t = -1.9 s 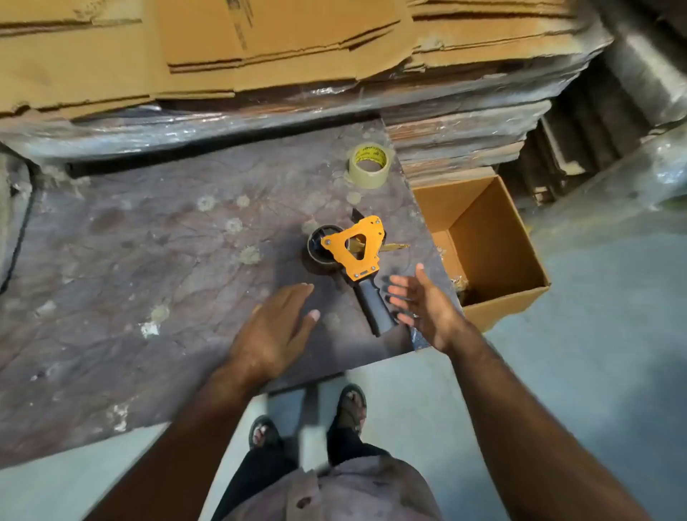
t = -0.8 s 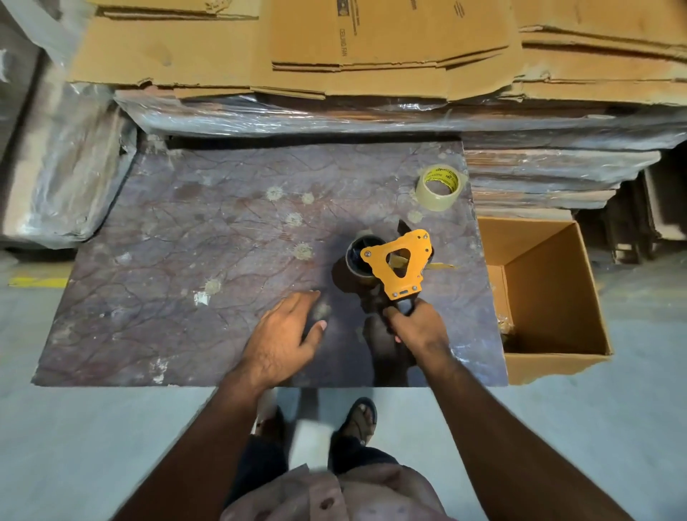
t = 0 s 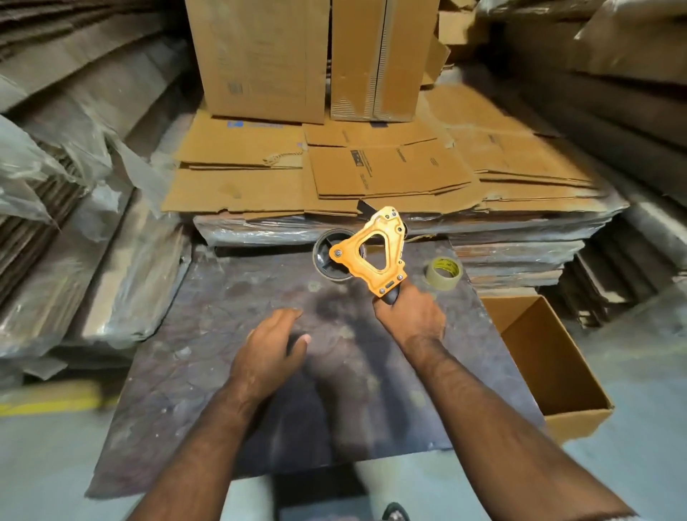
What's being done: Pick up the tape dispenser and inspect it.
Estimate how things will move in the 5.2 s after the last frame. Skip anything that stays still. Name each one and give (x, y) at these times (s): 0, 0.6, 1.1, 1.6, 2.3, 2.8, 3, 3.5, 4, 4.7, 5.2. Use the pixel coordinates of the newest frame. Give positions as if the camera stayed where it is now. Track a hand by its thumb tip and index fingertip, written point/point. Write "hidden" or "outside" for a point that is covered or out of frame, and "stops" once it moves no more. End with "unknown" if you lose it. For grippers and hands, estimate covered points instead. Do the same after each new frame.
orange tape dispenser with black handle: (379, 269) (385, 312) (400, 320) (438, 317) (442, 318) (437, 321) (439, 331) (444, 337) (436, 330) (421, 320) (382, 328)
nearly used-up brown tape roll: (337, 255) (409, 266) (424, 293) (475, 290) (461, 285) (454, 291) (461, 293) (454, 304) (448, 298) (440, 288) (396, 291)
left hand: (305, 337)/(298, 314) (303, 339)/(303, 324) (322, 324)/(320, 302) (383, 316)/(369, 290) (391, 307)/(389, 308) (398, 325)/(376, 307) (387, 312)/(381, 314) (396, 326)/(375, 320) (421, 345)/(410, 308) (409, 346)/(377, 327) (328, 324)/(317, 322)
right hand: (379, 296)/(396, 291) (359, 349)/(373, 351) (392, 353)/(382, 351) (423, 357)/(420, 350) (436, 362)/(430, 355) (426, 345)/(440, 358) (422, 359)/(432, 372) (429, 377)/(451, 380) (416, 367)/(436, 372) (402, 354)/(415, 362) (363, 366)/(379, 373)

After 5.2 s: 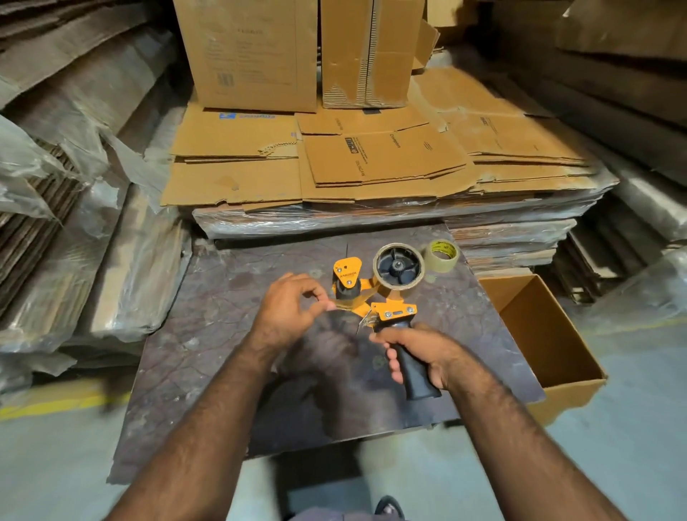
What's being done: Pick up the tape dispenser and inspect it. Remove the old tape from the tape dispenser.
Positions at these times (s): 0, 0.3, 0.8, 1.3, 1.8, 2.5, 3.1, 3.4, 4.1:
orange tape dispenser with black handle: (386, 306) (379, 326) (411, 347) (406, 349) (407, 351) stops
nearly used-up brown tape roll: (398, 270) (391, 285) (425, 320) (415, 322) (415, 323) (415, 330) (413, 329) (412, 331) (415, 325)
left hand: (334, 305)/(324, 303) (329, 324)/(326, 294) (373, 343)/(366, 317) (375, 370)/(372, 369) (363, 347)/(371, 341) (410, 323)/(398, 323) (406, 317)/(397, 313) (403, 319)/(397, 312) (404, 310)/(401, 307)
right hand: (370, 342)/(386, 347) (365, 360)/(376, 366) (393, 377)/(406, 382) (394, 375)/(406, 377) (421, 363)/(422, 368) (420, 336)/(422, 330) (421, 325)/(427, 322) (424, 325)/(429, 320) (428, 319)/(434, 312)

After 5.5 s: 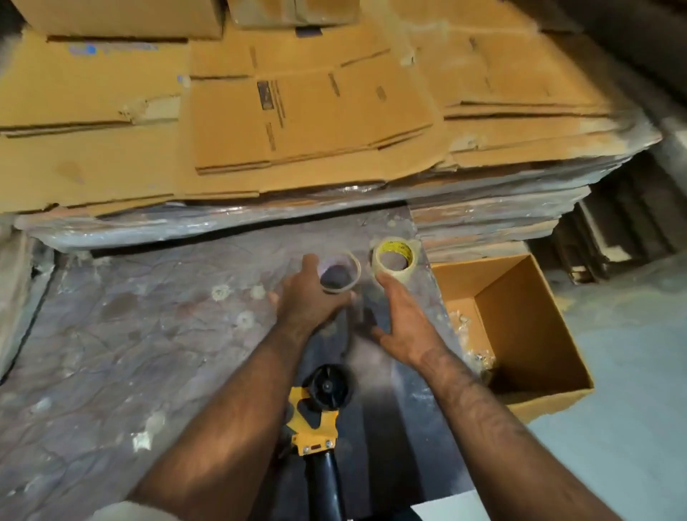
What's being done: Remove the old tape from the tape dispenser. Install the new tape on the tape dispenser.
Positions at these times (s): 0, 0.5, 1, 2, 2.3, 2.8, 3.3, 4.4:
clear tape roll with yellow core: (394, 261) (394, 260) (361, 291) (268, 408) (273, 390) (269, 400) (278, 398) (285, 403)
left hand: (361, 294)/(326, 269) (350, 294)/(325, 268) (320, 313)/(304, 281) (199, 446)/(192, 425) (190, 440)/(183, 433) (201, 422)/(204, 425) (188, 431)/(192, 430) (169, 508)/(176, 440)
right hand: (370, 333)/(380, 275) (390, 305)/(395, 261) (362, 326)/(373, 285) (248, 497)/(247, 442) (280, 486)/(241, 457) (230, 460)/(250, 399) (222, 500)/(264, 366) (233, 503)/(266, 367)

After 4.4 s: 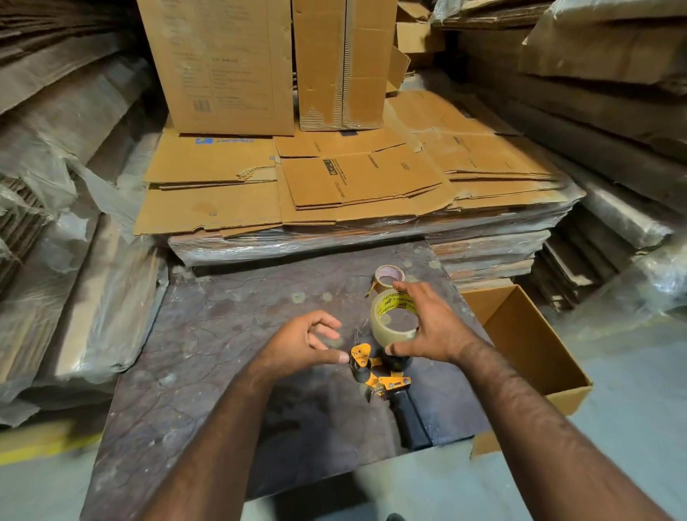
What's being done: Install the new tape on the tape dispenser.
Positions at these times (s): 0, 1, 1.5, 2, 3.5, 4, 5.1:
clear tape roll with yellow core: (395, 317) (398, 341) (397, 341) (402, 338) (399, 341) (400, 349) (400, 352)
left hand: (347, 359)/(340, 330) (377, 355)/(368, 357) (385, 363)/(365, 346) (404, 354)/(384, 318) (398, 353)/(380, 322) (394, 361)/(381, 329) (388, 371)/(382, 337)
right hand: (386, 350)/(393, 282) (403, 370)/(395, 319) (407, 371)/(393, 314) (409, 365)/(403, 313) (402, 363)/(401, 316) (407, 362)/(399, 323) (408, 357)/(411, 360)

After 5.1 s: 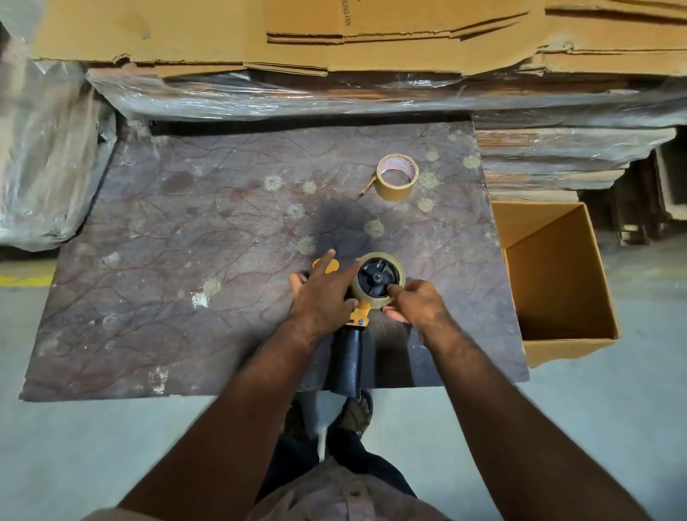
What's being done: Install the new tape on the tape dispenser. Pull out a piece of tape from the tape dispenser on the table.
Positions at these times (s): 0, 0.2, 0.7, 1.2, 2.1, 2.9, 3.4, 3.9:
orange tape dispenser with black handle: (353, 313) (353, 313) (350, 312) (349, 311) (353, 313) (355, 263) (313, 202) (287, 193)
clear tape roll with yellow core: (378, 279) (377, 278) (375, 280) (373, 281) (374, 281) (382, 218) (336, 155) (314, 146)
left hand: (354, 301)/(358, 257) (353, 302)/(354, 262) (352, 300)/(335, 298) (348, 300)/(339, 296) (360, 300)/(341, 277) (341, 243)/(328, 249) (271, 198)/(264, 205) (214, 200)/(208, 200)
right hand: (388, 285)/(391, 290) (392, 283)/(397, 286) (395, 283)/(411, 279) (396, 315)/(351, 348) (393, 311)/(329, 341) (331, 293)/(340, 301) (286, 242)/(297, 258) (265, 230)/(275, 246)

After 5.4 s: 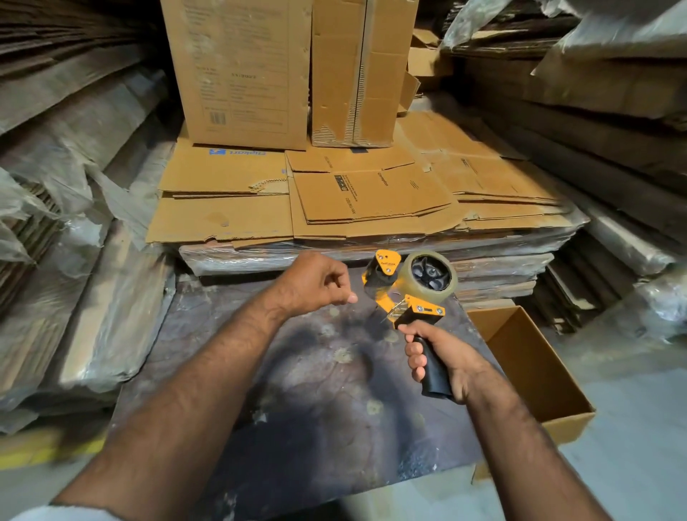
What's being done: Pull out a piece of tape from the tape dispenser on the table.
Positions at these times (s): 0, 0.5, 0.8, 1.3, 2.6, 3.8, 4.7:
orange tape dispenser with black handle: (413, 306) (412, 315) (414, 320) (408, 318) (403, 324) (396, 327) (379, 347)
clear tape roll with yellow core: (426, 278) (420, 279) (425, 287) (420, 286) (410, 291) (409, 286) (400, 316)
left hand: (353, 302)/(342, 297) (350, 268)/(336, 262) (335, 238)/(321, 247) (355, 315)/(352, 309) (343, 292)/(337, 284) (348, 318)/(355, 281) (266, 306)/(292, 304)
right hand: (396, 332)/(414, 339) (401, 349)/(420, 355) (399, 353)/(418, 360) (395, 348)/(413, 354) (391, 361)/(408, 367) (390, 364)/(393, 370) (351, 371)/(365, 380)

